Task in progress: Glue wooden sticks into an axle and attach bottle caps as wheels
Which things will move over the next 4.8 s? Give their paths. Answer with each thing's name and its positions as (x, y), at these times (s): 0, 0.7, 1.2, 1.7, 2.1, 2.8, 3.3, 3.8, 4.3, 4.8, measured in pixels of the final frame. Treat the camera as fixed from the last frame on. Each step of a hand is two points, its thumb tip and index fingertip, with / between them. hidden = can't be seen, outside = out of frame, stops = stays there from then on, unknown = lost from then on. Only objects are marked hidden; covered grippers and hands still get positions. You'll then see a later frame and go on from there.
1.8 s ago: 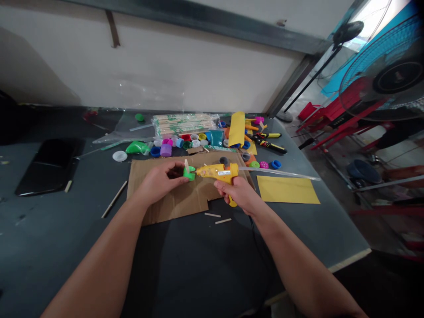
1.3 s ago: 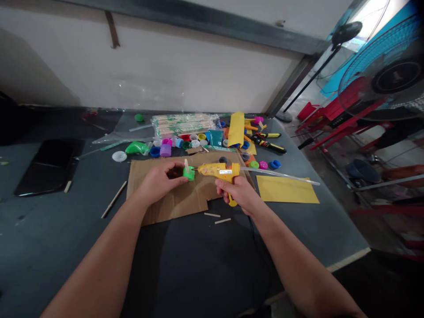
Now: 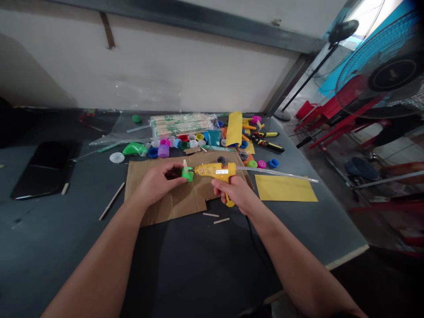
yellow hot glue gun: (222, 173) (223, 175) (224, 176) (223, 177) (223, 177) (230, 171) (240, 165) (249, 167) (231, 176) (268, 164)
right hand: (212, 181)/(216, 191) (213, 184)/(218, 194) (213, 185)/(219, 196) (212, 186)/(218, 198) (212, 186)/(219, 198) (222, 177)/(221, 182) (241, 176)/(232, 170) (246, 176)/(239, 173) (230, 187)/(231, 179) (265, 175)/(265, 168)

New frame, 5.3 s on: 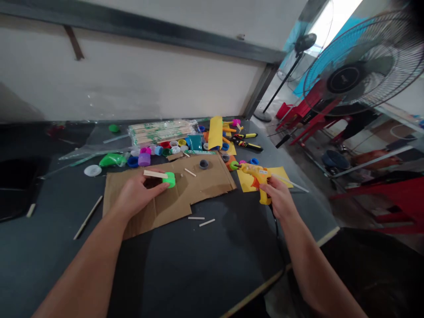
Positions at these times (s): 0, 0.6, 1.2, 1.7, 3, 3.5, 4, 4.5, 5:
yellow hot glue gun: (260, 177) (272, 183) (259, 185) stops
flat wooden stick: (155, 174) (156, 174) (160, 175) (155, 174) (173, 172) stops
right hand: (259, 185)/(258, 178) (270, 188)/(270, 186) (255, 172)/(257, 163) (154, 176)/(151, 171) (171, 174)/(169, 169) (173, 176)/(171, 175) (171, 176)/(170, 176) (174, 176)/(171, 167) (174, 173)/(171, 169)

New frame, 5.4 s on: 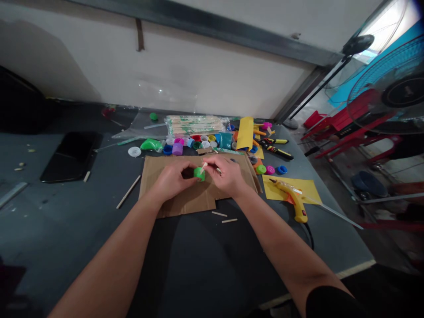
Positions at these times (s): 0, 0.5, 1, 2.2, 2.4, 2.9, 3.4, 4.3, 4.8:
right hand: (206, 167)/(203, 164) (206, 167)/(202, 167) (210, 165)/(209, 162) (212, 168)/(212, 167) stops

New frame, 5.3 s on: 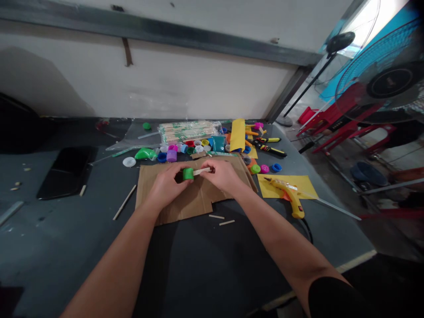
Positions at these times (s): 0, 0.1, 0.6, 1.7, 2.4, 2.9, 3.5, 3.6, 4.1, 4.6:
right hand: (203, 173)/(202, 172) (201, 173)/(200, 172) (200, 174)/(199, 175) (199, 174)/(199, 178) (199, 174)/(196, 172) (202, 169)/(197, 158) (198, 171)/(195, 164) (198, 171)/(196, 166) (198, 172)/(198, 170) (197, 173)/(196, 171)

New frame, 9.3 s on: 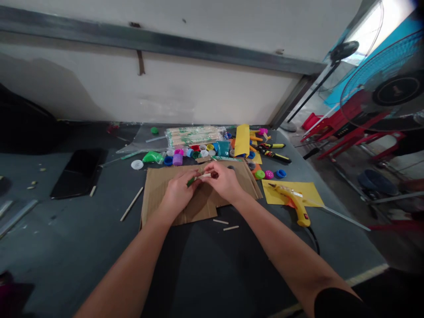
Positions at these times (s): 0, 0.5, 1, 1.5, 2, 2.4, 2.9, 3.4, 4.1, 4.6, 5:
purple bottle cap: (178, 160) (178, 160) (177, 158) (221, 176) (216, 176) (217, 177) stops
right hand: (202, 178)/(204, 172) (200, 162)/(200, 155) (179, 160)/(179, 155) (224, 181)/(219, 174) (221, 181)/(213, 174) (216, 182)/(213, 175) (214, 185)/(210, 176) (213, 186)/(212, 176) (212, 180)/(209, 179) stops

